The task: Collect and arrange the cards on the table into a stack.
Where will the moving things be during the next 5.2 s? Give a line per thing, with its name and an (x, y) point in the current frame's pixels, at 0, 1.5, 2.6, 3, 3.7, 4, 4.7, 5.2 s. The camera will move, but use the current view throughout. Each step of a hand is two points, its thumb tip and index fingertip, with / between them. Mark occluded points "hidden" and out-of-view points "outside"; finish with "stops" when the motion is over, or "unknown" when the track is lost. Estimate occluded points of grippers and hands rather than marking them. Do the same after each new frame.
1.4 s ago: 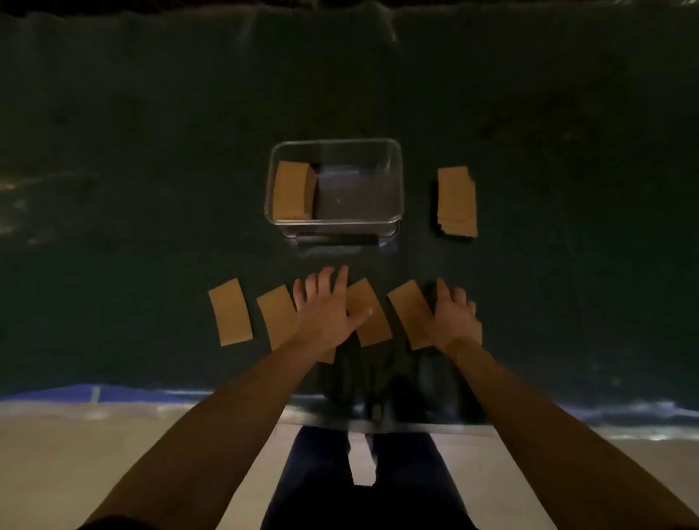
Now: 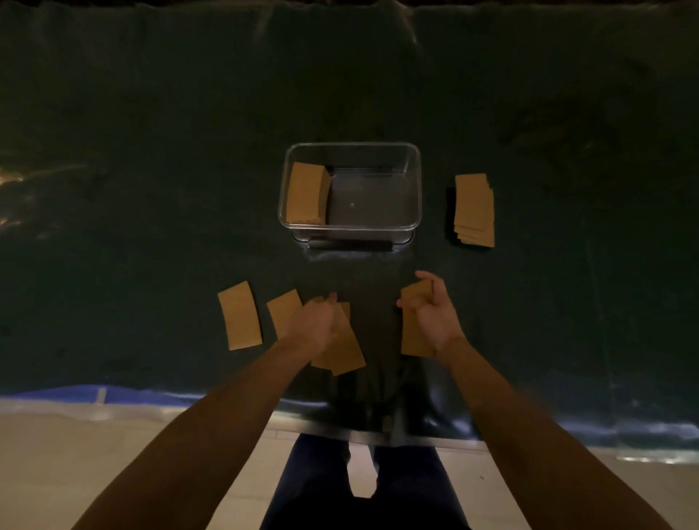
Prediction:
stack of brown cardboard cards: (417, 320) (363, 331) (327, 323) (330, 298) (341, 302) (328, 306) (304, 316) (316, 322)
brown cardboard card: (240, 316) (240, 316) (240, 316) (240, 316) (242, 325) (274, 324) hidden hidden
brown cardboard card: (287, 317) (343, 313) hidden hidden hidden hidden hidden hidden
left hand: (331, 325)/(334, 296) (338, 311)/(342, 292) (332, 366)/(344, 264) (310, 346)/(296, 250) (235, 299)/(246, 286) (276, 293)/(287, 282) (301, 269)/(313, 259) (320, 265)/(338, 269)
right hand: (408, 298)/(416, 272) (338, 292)/(338, 279) (302, 314)/(299, 290) (313, 299)/(322, 271) (326, 293)/(338, 270) (300, 269)/(317, 273) (286, 267)/(281, 280) (287, 314)/(315, 266)

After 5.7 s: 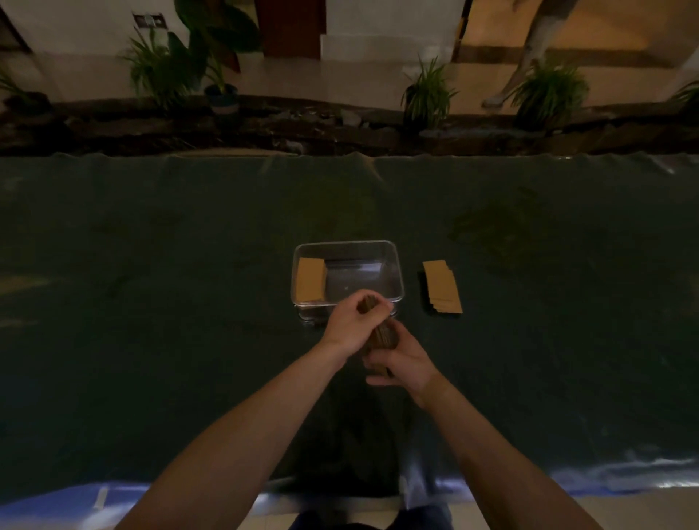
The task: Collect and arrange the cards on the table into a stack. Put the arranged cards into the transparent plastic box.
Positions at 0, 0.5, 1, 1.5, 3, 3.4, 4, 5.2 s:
stack of brown cardboard cards: (380, 333) (458, 294) (483, 266) (461, 246) (439, 283) (439, 287) (445, 285) (326, 338)
left hand: (393, 300)/(391, 300) (478, 272)/(469, 267) (510, 245)/(495, 242) (477, 229)/(466, 230) (426, 280)/(427, 287) (433, 282)/(431, 289) (447, 273)/(435, 283) (311, 343)/(316, 337)
right hand: (364, 358)/(377, 316) (440, 312)/(445, 277) (467, 277)/(462, 265) (456, 252)/(461, 241) (453, 277)/(449, 277) (449, 287)/(457, 285) (444, 276)/(442, 287) (324, 348)/(335, 323)

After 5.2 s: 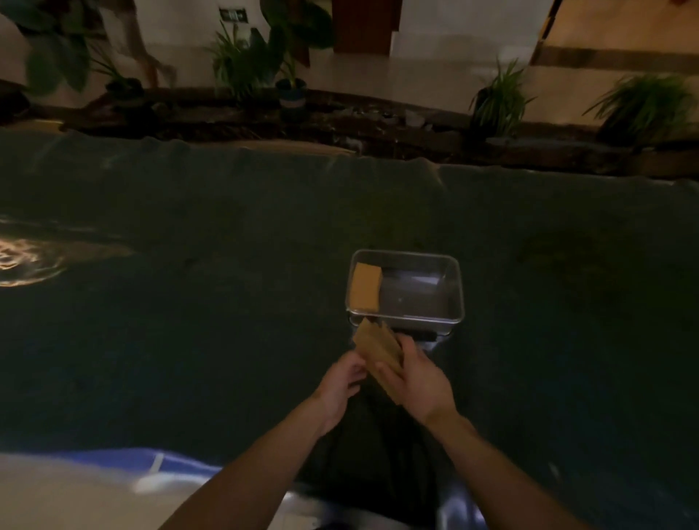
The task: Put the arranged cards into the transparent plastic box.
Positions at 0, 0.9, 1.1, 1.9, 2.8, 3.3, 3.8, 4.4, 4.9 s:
stack of brown cardboard cards: (380, 354) (364, 402) stops
left hand: (364, 357)/(367, 350) (330, 378)/(334, 363) (342, 384)/(343, 369) (355, 397)/(362, 383) (321, 378)/(331, 372) (335, 382)/(334, 374) (355, 416)/(343, 381) (345, 417)/(349, 388) (347, 417)/(350, 386)
right hand: (377, 364)/(390, 339) (363, 416)/(371, 384) (364, 417)/(372, 384) (366, 425)/(376, 396) (372, 427)/(386, 396) (372, 425)/(387, 396) (372, 426)/(385, 395) (375, 424)/(387, 387) (380, 420)/(390, 389)

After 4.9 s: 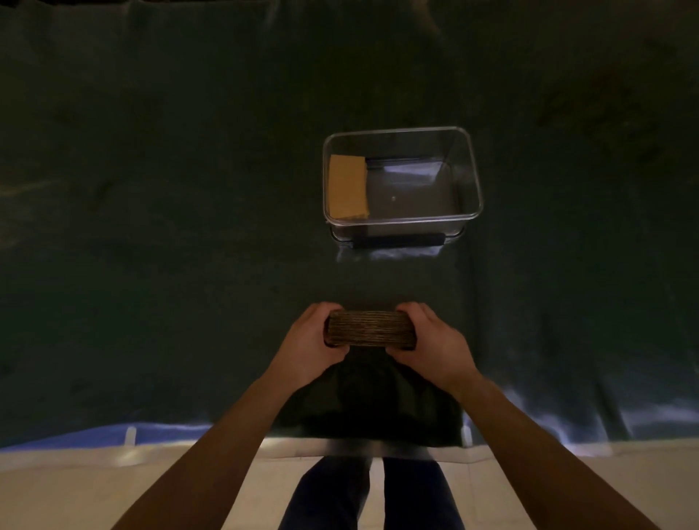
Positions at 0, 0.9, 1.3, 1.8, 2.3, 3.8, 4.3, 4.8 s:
stack of brown cardboard cards: (370, 329) (366, 324) (377, 318) (395, 324) (393, 325) (366, 321) (364, 317) (375, 253)
left hand: (348, 349)/(346, 314) (359, 347)/(358, 313) (375, 334)/(370, 274) (408, 349)/(394, 289) (409, 344)/(389, 288) (328, 308)/(324, 285) (347, 311)/(348, 291) (362, 284)/(353, 229)
right hand: (388, 347)/(395, 310) (373, 344)/(381, 312) (363, 338)/(377, 304) (367, 332)/(380, 302) (368, 332)/(381, 305) (373, 342)/(389, 313) (371, 340)/(379, 302) (380, 293)/(389, 243)

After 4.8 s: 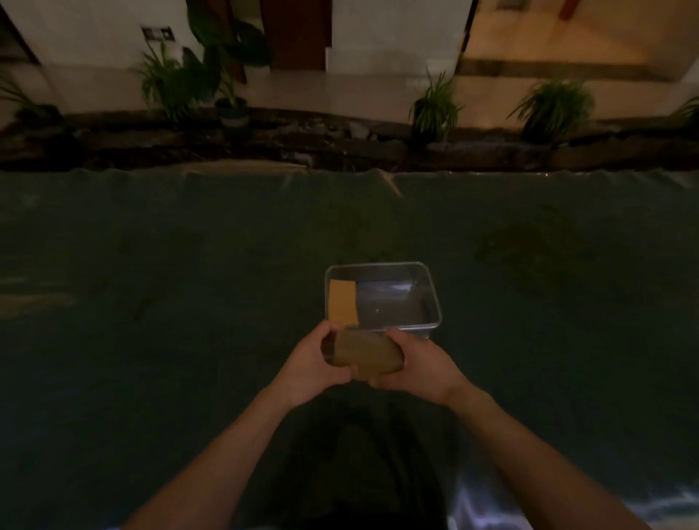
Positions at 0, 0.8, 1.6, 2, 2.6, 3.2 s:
stack of brown cardboard cards: (367, 353) (430, 268) (406, 272) (402, 296) (414, 305) (414, 303)
left hand: (359, 375)/(352, 336) (429, 257)/(415, 266) (409, 260)/(397, 266) (403, 286)/(389, 286) (407, 294)/(405, 301) (416, 305)/(400, 297)
right hand: (372, 382)/(376, 346) (431, 262)/(438, 260) (413, 248)/(408, 258) (430, 279)/(424, 284) stops

